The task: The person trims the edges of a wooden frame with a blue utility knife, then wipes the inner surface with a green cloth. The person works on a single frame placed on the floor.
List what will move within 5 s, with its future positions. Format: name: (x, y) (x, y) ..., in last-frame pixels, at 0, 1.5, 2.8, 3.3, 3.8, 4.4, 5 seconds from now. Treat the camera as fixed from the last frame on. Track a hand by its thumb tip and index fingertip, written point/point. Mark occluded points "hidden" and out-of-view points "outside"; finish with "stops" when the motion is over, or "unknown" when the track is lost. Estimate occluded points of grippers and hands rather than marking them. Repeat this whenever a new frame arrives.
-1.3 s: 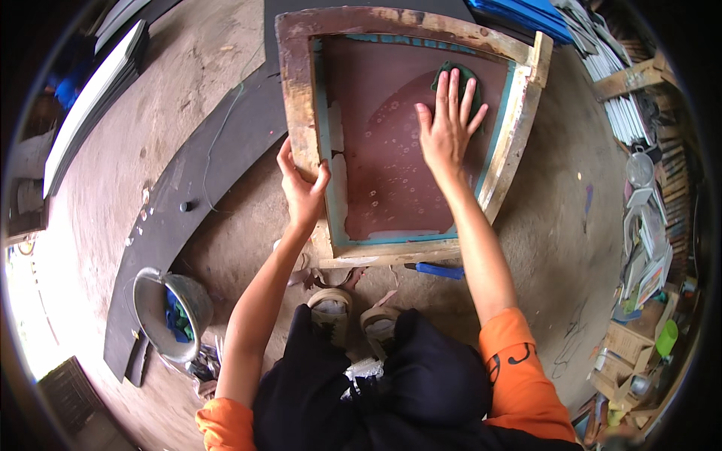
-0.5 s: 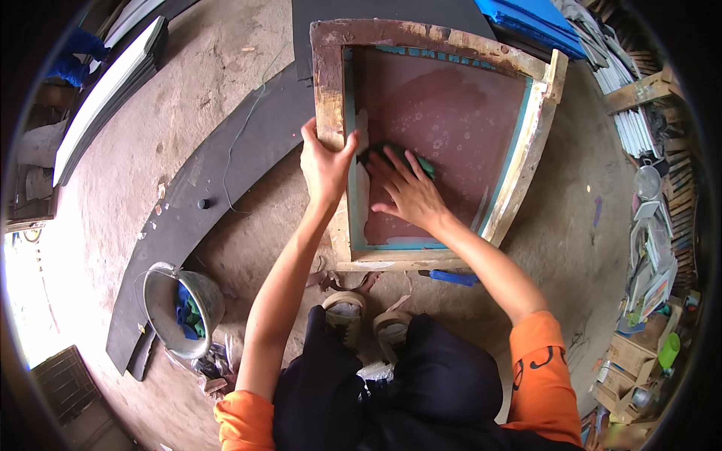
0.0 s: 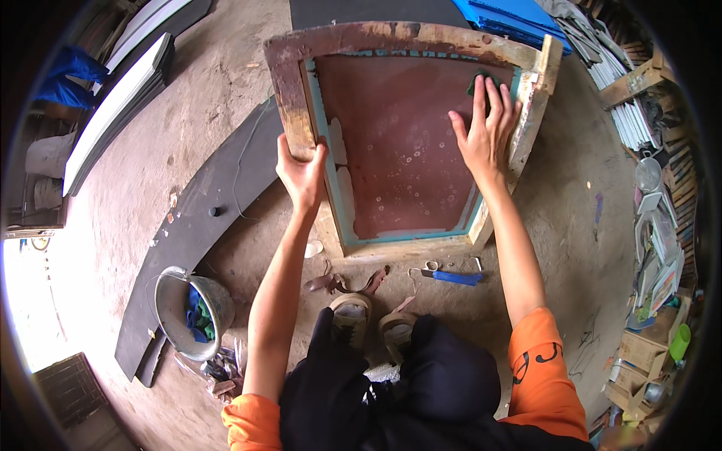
wooden screen-printing frame: (406, 144) (409, 135) (405, 142) (394, 144) (405, 147) (411, 146) (424, 144)
green cloth: (485, 90) (367, 150) (362, 123) (374, 141) (430, 140) (409, 79) (518, 103)
left hand: (321, 142)/(304, 135) (318, 137)/(297, 125) (304, 137)/(294, 132) (295, 134)/(295, 134) (314, 121)/(300, 129) (328, 137)/(311, 130) (331, 140)/(312, 120)
right hand: (446, 112)/(477, 79) (349, 170)/(334, 144) (337, 154)/(332, 118) (360, 166)/(361, 132) (387, 162)/(400, 130) (379, 127)/(381, 88) (458, 111)/(500, 90)

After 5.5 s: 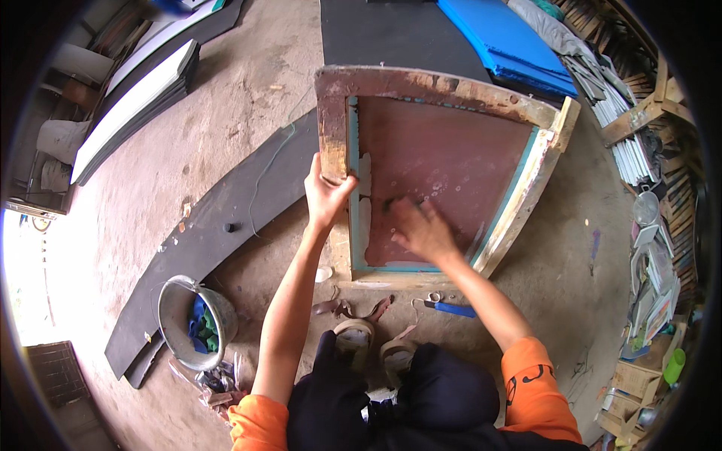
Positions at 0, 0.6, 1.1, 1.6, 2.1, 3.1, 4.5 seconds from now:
wooden screen-printing frame: (434, 180) (428, 180) (424, 176) (422, 170) stops
green cloth: (406, 210) (417, 172) (470, 139) (422, 168) (362, 224) (328, 269) (450, 137)
small white plastic bottle: (324, 274) (324, 274) (324, 274) (324, 274) (324, 274) (313, 276) (308, 282)
left hand: (351, 175)/(336, 158) (348, 172)/(336, 158) (345, 169)/(333, 156) (343, 157)/(327, 147) (304, 257)/(294, 236) (322, 284)/(308, 270) (316, 286)/(309, 271)
right hand: (393, 235)/(393, 200) (411, 208)/(410, 175) (430, 178)/(450, 147) (424, 180)/(419, 169) (363, 221)/(362, 211) (331, 259)/(325, 257) (407, 180)/(417, 137)

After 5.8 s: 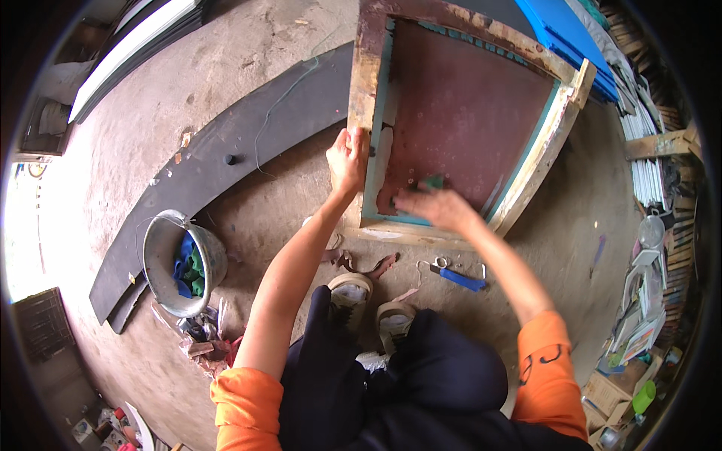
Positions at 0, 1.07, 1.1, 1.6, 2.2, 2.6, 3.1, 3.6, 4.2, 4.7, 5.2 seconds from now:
wooden screen-printing frame: (460, 122) (445, 133) (445, 132) (453, 130) (456, 127) (460, 128) (459, 126) (466, 136) (445, 130) (448, 116) (435, 118)
green cloth: (428, 187) (482, 148) (492, 133) (494, 101) (511, 127) (523, 112) (492, 79) (491, 196) (478, 190) (480, 182) (482, 156)
left hand: (359, 127)/(357, 142) (368, 97)/(353, 93) (367, 99)/(353, 94) (368, 103)/(351, 94) (369, 100)/(352, 91) (372, 99)/(354, 90) (379, 87)/(359, 83) (369, 103)/(354, 89) (350, 107)/(339, 95) (335, 94)/(325, 81) (331, 95)/(321, 81)
right hand: (422, 201)/(403, 188) (431, 177)/(443, 146) (445, 153)/(467, 122) (439, 131)/(449, 97) (459, 115)/(496, 101) (467, 84)/(512, 78) (429, 88)/(460, 57) (441, 176)/(485, 162) (441, 172)/(483, 168) (433, 166)/(475, 156) (439, 122)/(484, 123)

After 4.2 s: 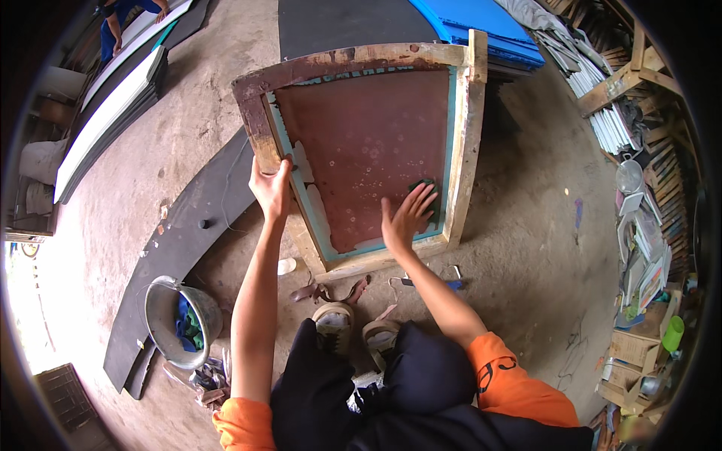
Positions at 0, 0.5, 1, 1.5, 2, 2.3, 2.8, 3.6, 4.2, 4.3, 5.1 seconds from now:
wooden screen-printing frame: (370, 156) (365, 144) (355, 149) (352, 148) (356, 145) (359, 142) (366, 137) (361, 141) (352, 148) stops
green cloth: (424, 198) (424, 191) (416, 167) (396, 132) (411, 92) (359, 207) (356, 196) (371, 175) (397, 155) (419, 157) (384, 217)
left hand: (287, 159)/(277, 150) (270, 152)/(260, 142) (267, 153)/(258, 143) (270, 148)/(260, 141) (276, 145)/(264, 141) (275, 144)/(263, 140) (282, 140)/(269, 137) (279, 141)/(268, 137) (274, 143)/(264, 139) stops
right hand: (385, 193)/(424, 177) (376, 189)/(413, 169) (368, 149)/(410, 136) (345, 132)/(381, 111) (353, 120)/(376, 85) (352, 226)/(334, 207) (353, 214)/(334, 205) (355, 214)/(340, 198) (388, 187)/(374, 174) (384, 184)/(389, 159) (386, 223)/(390, 212)

